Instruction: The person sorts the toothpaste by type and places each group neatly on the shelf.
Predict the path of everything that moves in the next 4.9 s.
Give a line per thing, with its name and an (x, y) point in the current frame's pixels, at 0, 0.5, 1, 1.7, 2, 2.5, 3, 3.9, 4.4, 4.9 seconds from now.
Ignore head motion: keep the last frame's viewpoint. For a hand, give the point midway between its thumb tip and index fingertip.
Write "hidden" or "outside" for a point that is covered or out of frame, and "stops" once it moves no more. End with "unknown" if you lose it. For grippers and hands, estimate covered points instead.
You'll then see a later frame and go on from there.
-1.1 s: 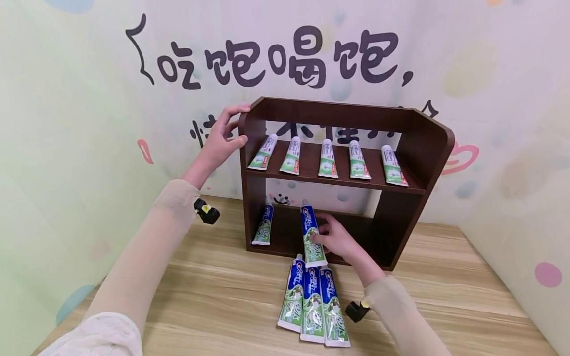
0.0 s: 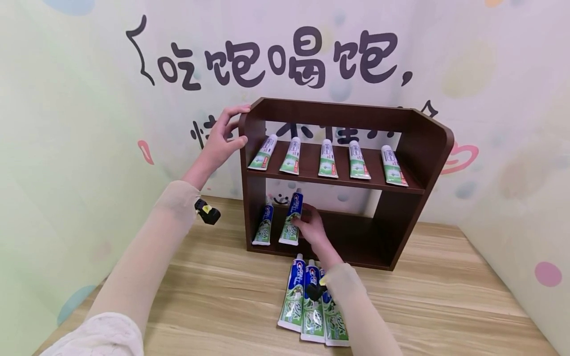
blue and green toothpaste tube: (292, 218) (286, 217) (283, 221) (281, 225) stops
right hand: (296, 211) (291, 210) (287, 215) (280, 220) (280, 223) (279, 225) (277, 228) stops

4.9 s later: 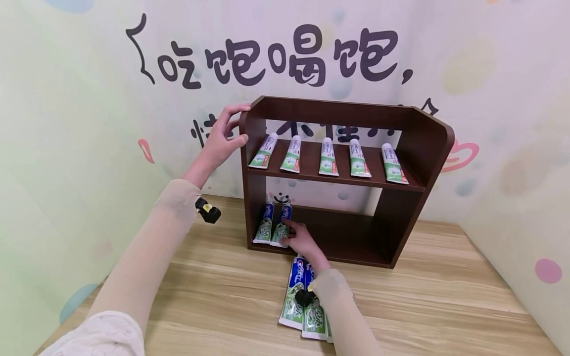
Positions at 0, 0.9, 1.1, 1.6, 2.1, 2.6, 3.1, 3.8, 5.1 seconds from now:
right hand: (280, 229) (282, 229) (285, 226) (301, 222) (314, 231) (325, 245) (327, 263) (323, 283) (330, 283)

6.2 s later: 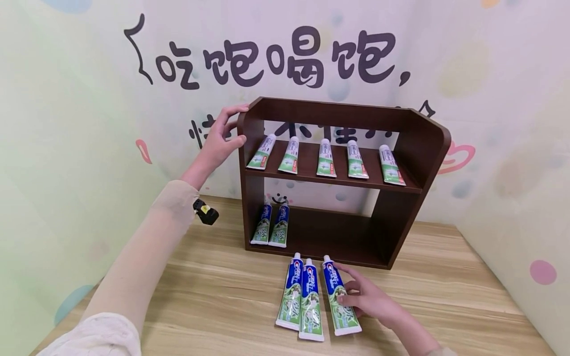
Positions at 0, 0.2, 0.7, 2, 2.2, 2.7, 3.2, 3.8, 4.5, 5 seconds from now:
blue and green toothpaste tube: (338, 296) (338, 286) (331, 263) (312, 225) (310, 222) (303, 221) (301, 227) stops
right hand: (334, 280) (334, 271) (330, 250) (315, 217) (314, 215) (308, 214) (305, 218) (300, 223) stops

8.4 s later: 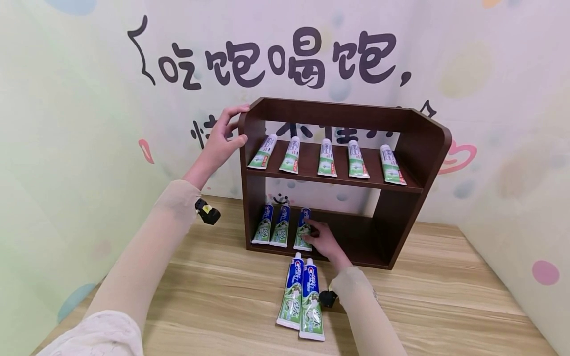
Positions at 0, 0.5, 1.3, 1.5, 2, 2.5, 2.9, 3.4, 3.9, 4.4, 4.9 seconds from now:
right hand: (302, 228) (305, 226) (309, 228) (310, 233) (309, 246) (308, 263) (310, 272) (306, 279) (303, 281) (309, 281) (310, 281)

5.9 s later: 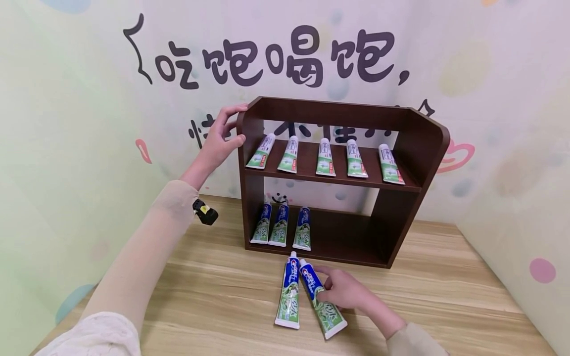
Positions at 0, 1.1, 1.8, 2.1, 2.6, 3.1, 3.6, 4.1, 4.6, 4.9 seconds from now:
blue and green toothpaste tube: (319, 299) (319, 270) (321, 252) (324, 245) (324, 235) (327, 228) stops
right hand: (314, 283) (319, 258) (323, 242) (327, 235) (327, 227) (330, 218) (332, 217) (332, 218) (331, 223) (330, 224)

